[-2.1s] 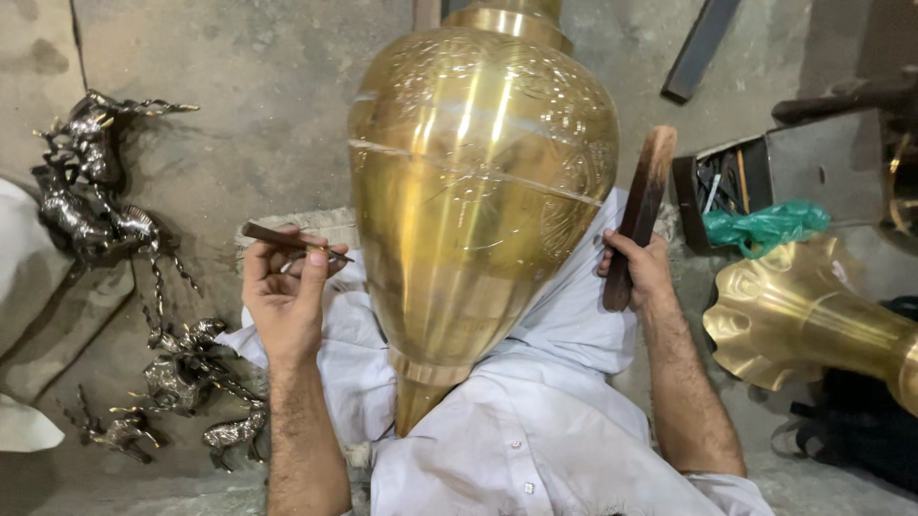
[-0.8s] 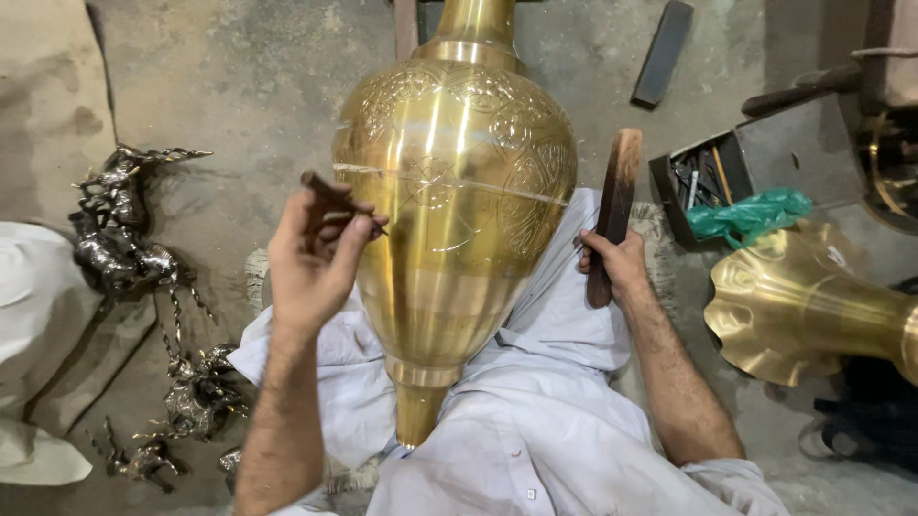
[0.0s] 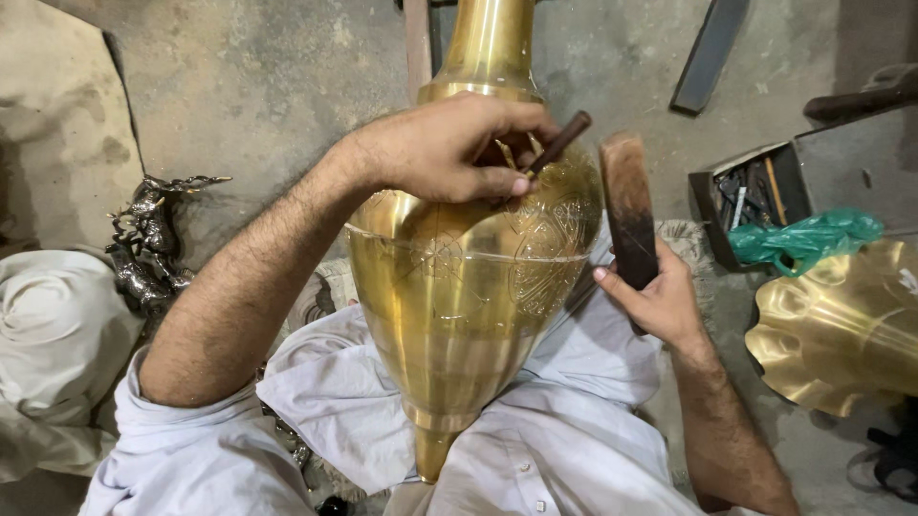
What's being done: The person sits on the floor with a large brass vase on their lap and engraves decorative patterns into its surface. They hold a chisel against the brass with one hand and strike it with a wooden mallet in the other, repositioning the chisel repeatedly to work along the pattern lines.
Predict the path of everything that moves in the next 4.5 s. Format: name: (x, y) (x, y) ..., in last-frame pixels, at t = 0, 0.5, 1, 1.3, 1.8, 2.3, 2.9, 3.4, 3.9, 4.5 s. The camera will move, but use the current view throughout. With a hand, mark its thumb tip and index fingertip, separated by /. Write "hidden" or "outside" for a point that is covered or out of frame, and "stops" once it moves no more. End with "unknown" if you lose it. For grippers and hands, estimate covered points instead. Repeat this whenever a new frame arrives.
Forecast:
small dark-handled chisel: (552, 151) (575, 239) (572, 265) (567, 268) (570, 257) (572, 243) (569, 230) (574, 215) (565, 190) (550, 169)
flat wooden mallet stick: (631, 222) (615, 260) (681, 283) (649, 337) (657, 314) (717, 288) (656, 253) (672, 224) (696, 180) (705, 130)
left hand: (530, 191)/(559, 146) (542, 248)/(588, 249) (534, 258)/(588, 281) (530, 259)/(582, 286) (534, 247)/(584, 266) (533, 240)/(578, 252) (531, 238)/(587, 237) (534, 228)/(577, 215) (532, 215)/(578, 188) (524, 200)/(569, 158)
right hand: (584, 259)/(604, 237) (577, 293)/(605, 270) (618, 293)/(648, 280) (622, 293)/(656, 290) (618, 287)/(650, 276) (623, 281)/(657, 265) (622, 263)/(657, 241) (623, 238)/(652, 227) (627, 216)/(651, 203) (623, 191)/(643, 183)

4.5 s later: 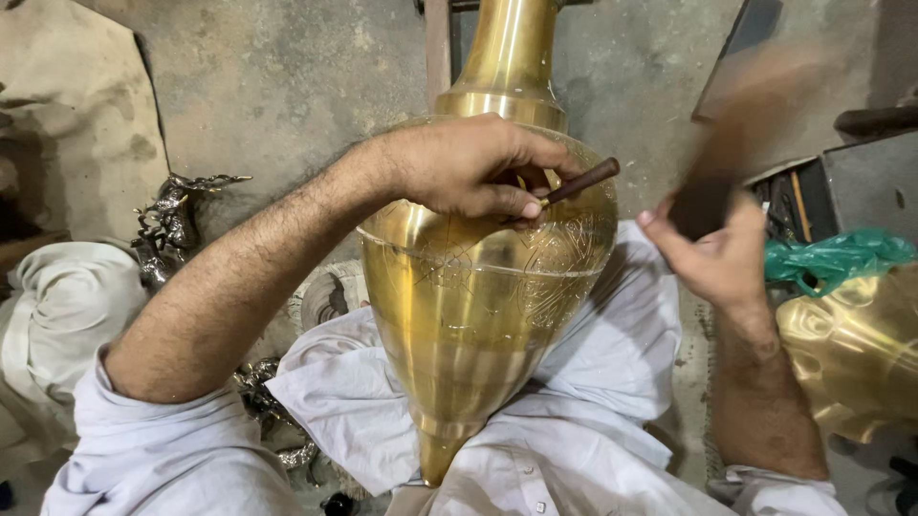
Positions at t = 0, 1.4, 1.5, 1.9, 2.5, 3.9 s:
flat wooden mallet stick: (732, 151) (784, 108) (748, 92) (775, 90) (658, 142) (699, 144)
right hand: (643, 210)/(665, 203) (658, 176)/(682, 153) (651, 176)/(671, 151) (640, 171)/(661, 151) (645, 174)/(663, 146) (656, 171)/(679, 146)

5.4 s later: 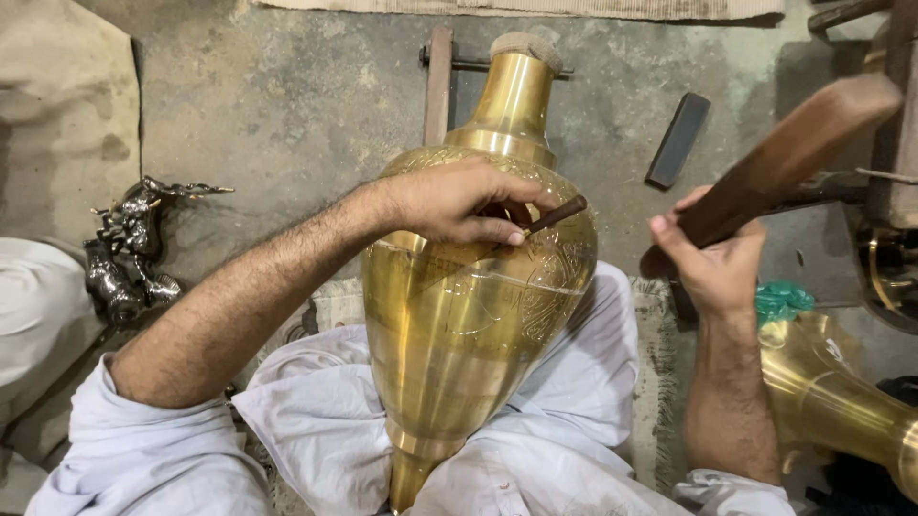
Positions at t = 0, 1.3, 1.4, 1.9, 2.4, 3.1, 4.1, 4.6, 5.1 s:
small dark-handled chisel: (545, 221) (534, 235) (533, 232) (526, 237) (483, 196) (471, 201) (484, 198) (492, 192) (495, 193)
flat wooden mallet stick: (767, 172) (632, 217) (764, 188) (723, 188) (639, 193) (627, 163) (592, 120) (573, 96) (502, 121)
left hand: (523, 244)/(561, 210) (513, 253)/(550, 219) (511, 255)/(548, 220) (504, 256)/(540, 222) (494, 224)/(488, 198) (487, 222)/(468, 191) (495, 220)/(478, 182) (503, 217)/(489, 170) (506, 221)/(490, 177)
right hand: (649, 226)/(665, 210) (645, 229)/(660, 211) (648, 228)/(666, 209) (637, 238)/(653, 226) (626, 251)/(651, 213) (626, 222)/(647, 173) unknown

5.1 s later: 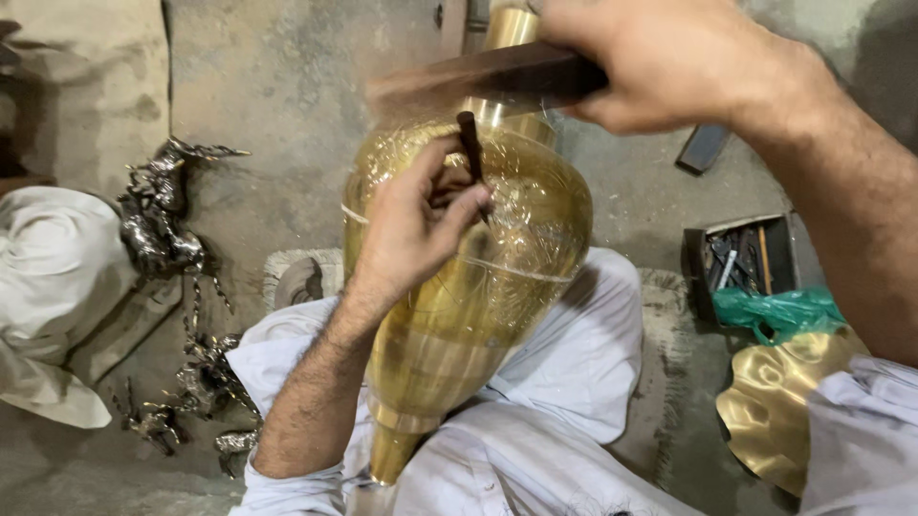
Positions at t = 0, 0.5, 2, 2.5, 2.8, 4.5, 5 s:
small dark-handled chisel: (475, 162) (481, 167) (488, 179) (488, 178) (487, 177) (506, 207) (506, 212)
flat wooden mallet stick: (488, 80) (521, 63) hidden (548, 86) (574, 17) hidden (683, 176)
left hand: (485, 194)/(471, 144) (487, 198)/(477, 143) (492, 209)/(486, 152) (489, 209)/(487, 154) (490, 206)/(486, 153) (500, 236)/(501, 186) (501, 241)/(502, 193)
right hand: (563, 95)/(563, 53) (565, 105)/(552, 53) (585, 106)/(623, 93) (594, 110)/(604, 84) (596, 110)/(597, 50) (640, 180)/(640, 177) (652, 188)/(660, 188)

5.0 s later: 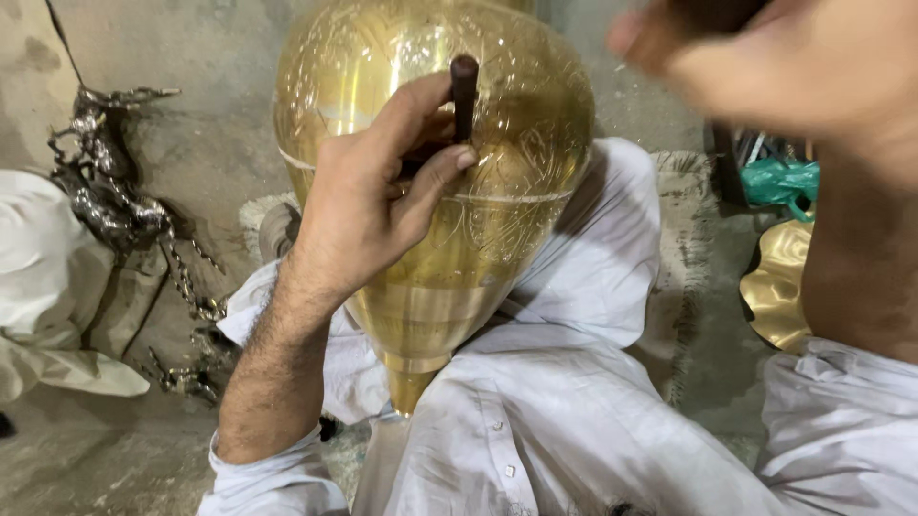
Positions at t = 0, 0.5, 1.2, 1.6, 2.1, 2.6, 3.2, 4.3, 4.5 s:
small dark-handled chisel: (463, 115) (477, 130) (499, 142) (502, 144) (524, 157) (541, 192) (544, 214) (397, 131) (352, 178)
flat wooden mallet stick: (710, 14) (708, 22) (809, 29) (887, 55) (834, 72) (640, 189) (706, 244) (692, 173) (628, 131)
left hand: (465, 157)/(453, 88) (470, 171)/(465, 122) (480, 181)/(501, 112) (483, 181)/(505, 113) (492, 196)/(538, 135) (489, 201)/(560, 177) (509, 213)/(547, 203) (422, 161)/(420, 105) (386, 192)/(353, 170)
right hand: (666, 41)/(677, 40) (693, 57)/(711, 23) (668, 94)/(702, 60) (687, 94)/(732, 53) (638, 108)/(686, 89) (625, 168)/(675, 138) (609, 209)/(651, 194) (615, 195)/(653, 166) (601, 186)/(629, 142)

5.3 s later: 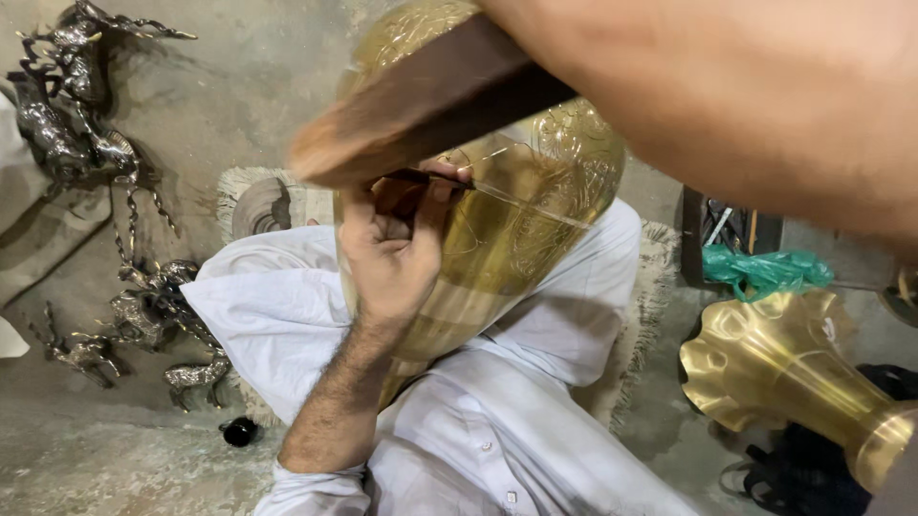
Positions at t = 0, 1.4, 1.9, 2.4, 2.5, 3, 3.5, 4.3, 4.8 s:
small dark-handled chisel: (422, 178) (427, 177) (433, 176) (449, 188) (448, 183) (459, 181) (460, 172) hidden hidden
flat wooden mallet stick: (438, 103) hidden (384, 119) (368, 103) (363, 98) (459, 136) (496, 103) (614, 294) (606, 299)
left hand: (439, 187)/(410, 156) (454, 192)/(428, 168) (461, 189)/(439, 167) (469, 196)/(448, 175) (469, 195)/(447, 171) (473, 197)/(454, 171) (468, 189)/(445, 162) (499, 448)/(506, 409) unknown

